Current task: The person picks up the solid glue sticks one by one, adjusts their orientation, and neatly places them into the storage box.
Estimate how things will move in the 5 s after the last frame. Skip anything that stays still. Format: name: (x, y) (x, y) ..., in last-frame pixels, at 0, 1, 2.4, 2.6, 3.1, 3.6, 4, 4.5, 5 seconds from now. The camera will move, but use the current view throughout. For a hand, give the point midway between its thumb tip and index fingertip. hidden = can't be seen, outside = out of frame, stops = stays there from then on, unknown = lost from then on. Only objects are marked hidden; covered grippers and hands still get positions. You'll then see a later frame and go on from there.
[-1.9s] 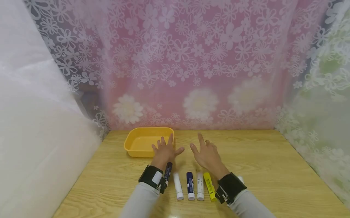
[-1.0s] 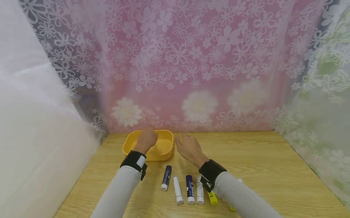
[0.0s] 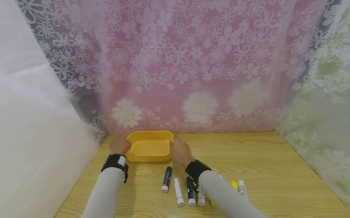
yellow plastic storage box: (149, 146) (149, 146) (161, 144) (166, 144) (175, 144) (180, 144) (184, 145) (188, 147) (191, 148)
left hand: (128, 145) (131, 151) (142, 151) (146, 149) (154, 145) (158, 144) (162, 144) (165, 146) (169, 146)
right hand: (175, 141) (174, 146) (187, 145) (192, 145) (201, 144) (206, 144) (210, 145) (215, 145) (219, 147)

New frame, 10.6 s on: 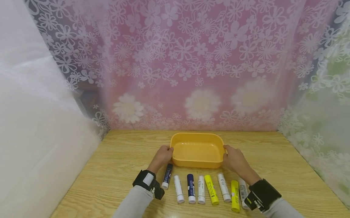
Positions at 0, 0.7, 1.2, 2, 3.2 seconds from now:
right hand: (227, 150) (227, 150) (227, 150) (227, 148) (237, 148)

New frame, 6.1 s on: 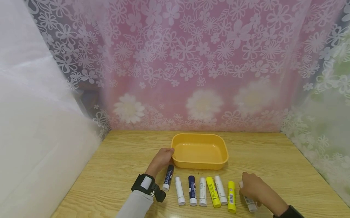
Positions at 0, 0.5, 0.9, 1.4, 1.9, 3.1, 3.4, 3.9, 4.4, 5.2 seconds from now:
white glue stick with printed label: (248, 197) (248, 196) (248, 196) (246, 189) (243, 172) (222, 144) (220, 140) (220, 139) (218, 143) (217, 148)
right hand: (244, 186) (245, 182) (244, 182) (241, 179) (239, 165) (221, 141) (219, 137) (220, 136) (219, 141) (219, 142)

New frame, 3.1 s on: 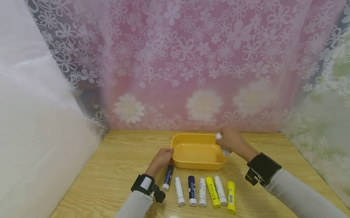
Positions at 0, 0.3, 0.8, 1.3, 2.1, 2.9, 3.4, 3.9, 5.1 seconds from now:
white glue stick with printed label: (223, 145) (220, 141) (220, 139) (219, 143) (217, 148) (216, 153) stops
right hand: (221, 141) (219, 137) (220, 136) (219, 141) (219, 143) (217, 148) (217, 150) (215, 152) unknown

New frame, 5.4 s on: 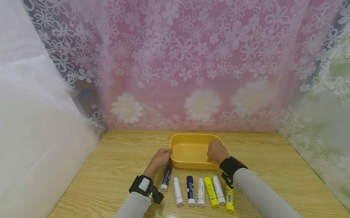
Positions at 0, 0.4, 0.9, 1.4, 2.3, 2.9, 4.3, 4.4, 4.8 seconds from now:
right hand: (212, 152) (214, 151) (215, 148) (215, 145) (222, 134) (226, 139) (230, 167) (229, 169) (230, 176)

